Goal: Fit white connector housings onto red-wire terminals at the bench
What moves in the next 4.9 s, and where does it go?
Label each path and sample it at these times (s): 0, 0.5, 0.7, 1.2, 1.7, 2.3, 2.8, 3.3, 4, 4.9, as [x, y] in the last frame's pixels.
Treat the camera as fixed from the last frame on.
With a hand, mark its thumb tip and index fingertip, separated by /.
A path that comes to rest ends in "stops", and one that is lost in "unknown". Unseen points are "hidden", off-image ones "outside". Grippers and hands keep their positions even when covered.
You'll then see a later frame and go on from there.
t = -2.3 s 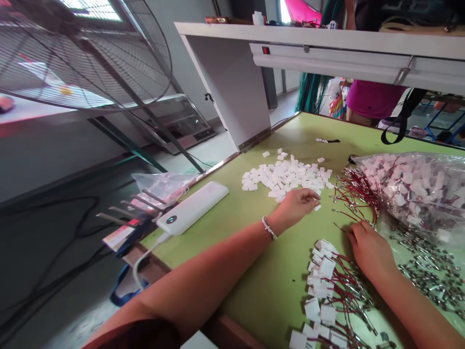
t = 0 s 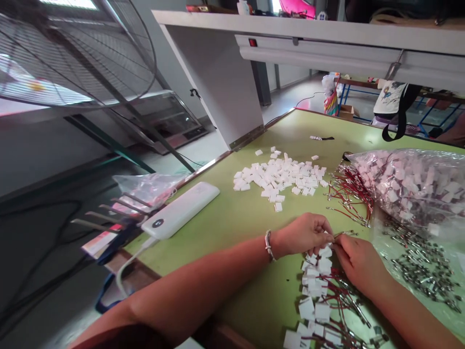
white connector housing: [329, 237] [327, 234] [329, 233] [318, 244] [318, 244] [318, 244] [318, 244] [318, 244] hidden hidden
red wire with metal terminals: [336, 240] [334, 239] [335, 237] [329, 259] [340, 261] [340, 261] [340, 261] [340, 261] hidden hidden
white connector housing: hidden hidden hidden hidden [321, 205] [322, 213] [326, 219] [328, 225] [332, 238] [336, 243]
red wire with metal terminals: hidden hidden hidden hidden [334, 226] [341, 223] [343, 224] [341, 226] [341, 244] [352, 264]
left hand: [337, 241]/[329, 241] [332, 238]/[330, 238] [336, 239]/[332, 239] [310, 198]/[309, 192] [313, 208]/[315, 202] [320, 213]/[323, 212] [328, 227]/[330, 219] [330, 233]/[332, 224] [332, 244]/[335, 242] [337, 205]/[337, 212]
right hand: [336, 245]/[337, 253] [337, 244]/[334, 251] [338, 242]/[335, 249] [338, 263]/[335, 273] [346, 227]/[345, 229] [348, 230]/[345, 231] [349, 232]/[345, 236] [348, 233]/[342, 233] [334, 245]/[335, 256] [408, 236]/[406, 247]

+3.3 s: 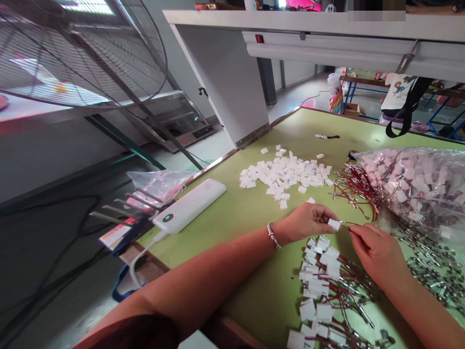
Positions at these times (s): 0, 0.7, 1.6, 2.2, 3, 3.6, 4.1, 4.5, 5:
white connector housing: [334, 224] [338, 237] [341, 244] stops
red wire with metal terminals: [347, 226] [347, 244] [359, 267] stops
red wire with metal terminals: hidden hidden [353, 207] [362, 203] [360, 220] [359, 228] [356, 217] [362, 222] [363, 231]
small metal sleeve: hidden hidden hidden hidden hidden [364, 231] [372, 226] [366, 225] [367, 234]
left hand: [336, 232]/[338, 224] [337, 244]/[341, 242] [343, 204]/[343, 212] [357, 203]/[358, 209] [356, 221]/[360, 221] [358, 227]/[356, 235] [358, 214]/[354, 223] [363, 221]/[358, 229] [360, 228]/[355, 234]
right hand: [354, 233]/[348, 233] [340, 245]/[340, 256] [417, 238]/[415, 250] [401, 249]/[399, 256] [354, 266]/[349, 269] [371, 236]/[365, 239] [375, 230]/[370, 230] [370, 232]/[364, 231] [369, 236]/[370, 250]

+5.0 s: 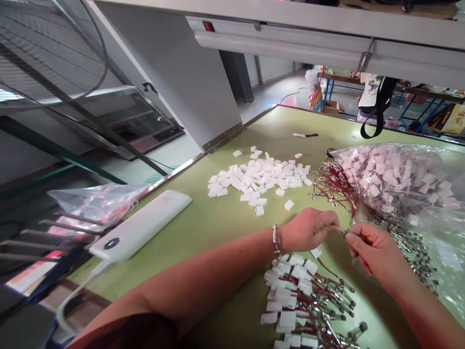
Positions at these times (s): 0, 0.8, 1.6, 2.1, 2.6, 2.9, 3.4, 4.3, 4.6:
white connector housing: [288, 205] hidden [304, 203] [332, 219] [334, 231] [332, 235] [314, 263] [317, 268] [317, 268]
red wire with metal terminals: [340, 231] [336, 222] [351, 223] [344, 225] [341, 236] [339, 240] [339, 282] stops
small metal sleeve: [344, 233] [347, 224] hidden hidden hidden hidden hidden hidden hidden
left hand: [337, 228]/[333, 233] [328, 224]/[328, 225] [302, 206]/[304, 204] [337, 228]/[330, 219] [336, 234]/[336, 233] [335, 241]/[331, 237] [315, 261]/[304, 259] [326, 267]/[326, 280] [324, 218]/[326, 216]
right hand: [347, 234]/[348, 248] [352, 227]/[348, 227] [353, 225]/[349, 229] [352, 226]/[350, 236] [344, 235]/[347, 250] [338, 241]/[336, 252] [361, 223]/[357, 226] [335, 211]/[334, 210] [379, 235]/[379, 240]

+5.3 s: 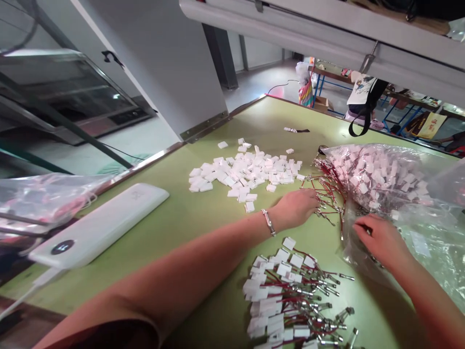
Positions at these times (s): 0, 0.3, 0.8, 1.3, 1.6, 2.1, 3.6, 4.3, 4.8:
red wire with metal terminals: hidden [323, 223] [322, 220] [326, 218] [327, 222] [330, 219] [332, 221] [334, 233] [320, 238]
left hand: [318, 208]/[317, 213] [320, 215]/[318, 218] [324, 209]/[326, 211] [325, 196]/[328, 198] [333, 207]/[335, 212] [327, 199]/[324, 208] [336, 217]/[333, 223] [325, 229]/[324, 234] [325, 227]/[318, 235]
right hand: [355, 226]/[354, 230] [340, 223]/[342, 229] [349, 215]/[349, 220] [342, 222]/[339, 227] [338, 226]/[334, 230] [366, 220]/[361, 223] [342, 224]/[332, 220] [329, 236]/[326, 245] [366, 235]/[369, 242]

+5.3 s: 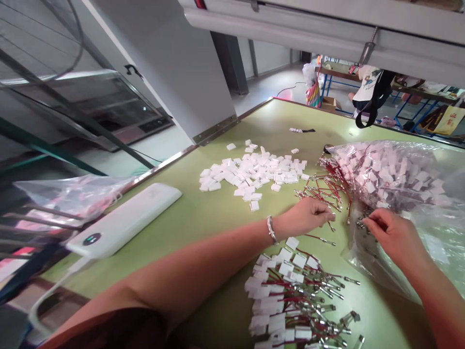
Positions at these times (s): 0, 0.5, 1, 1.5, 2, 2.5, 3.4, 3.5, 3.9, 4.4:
red wire with metal terminals: [331, 223] [339, 224] [337, 227] [315, 236] stops
red wire with metal terminals: hidden hidden hidden hidden [325, 198] [328, 198] [336, 232] [337, 229] [325, 238] [325, 238]
left hand: [335, 217]/[330, 227] [339, 225]/[336, 234] [332, 230]/[329, 238] [324, 213]/[325, 213] [327, 197]/[328, 201] [328, 199]/[330, 205] [322, 233]/[323, 237] [331, 230]/[328, 232] [320, 215]/[320, 220] [324, 194]/[329, 199]
right hand: [363, 221]/[369, 228] [347, 226]/[343, 224] [341, 234]/[342, 241] [337, 238]/[331, 236] [369, 236]/[371, 243] [363, 223]/[362, 226] [341, 234]/[341, 246] [343, 233]/[341, 245] [353, 229]/[346, 228] [365, 224]/[360, 221]

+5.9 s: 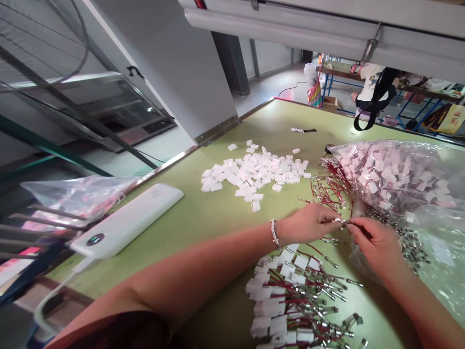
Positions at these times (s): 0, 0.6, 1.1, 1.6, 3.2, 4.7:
red wire with metal terminals: [338, 222] [339, 237] [338, 239] [331, 240] hidden hidden
left hand: [342, 225]/[340, 234] [326, 234]/[330, 238] [326, 233]/[330, 241] [324, 234]/[321, 233] [334, 229]/[333, 234] [339, 214]/[334, 222]
right hand: [350, 225]/[344, 228] [343, 239]/[349, 256] [341, 235]/[345, 250] [379, 225]/[379, 234] [347, 232]/[346, 243] [362, 227]/[360, 230]

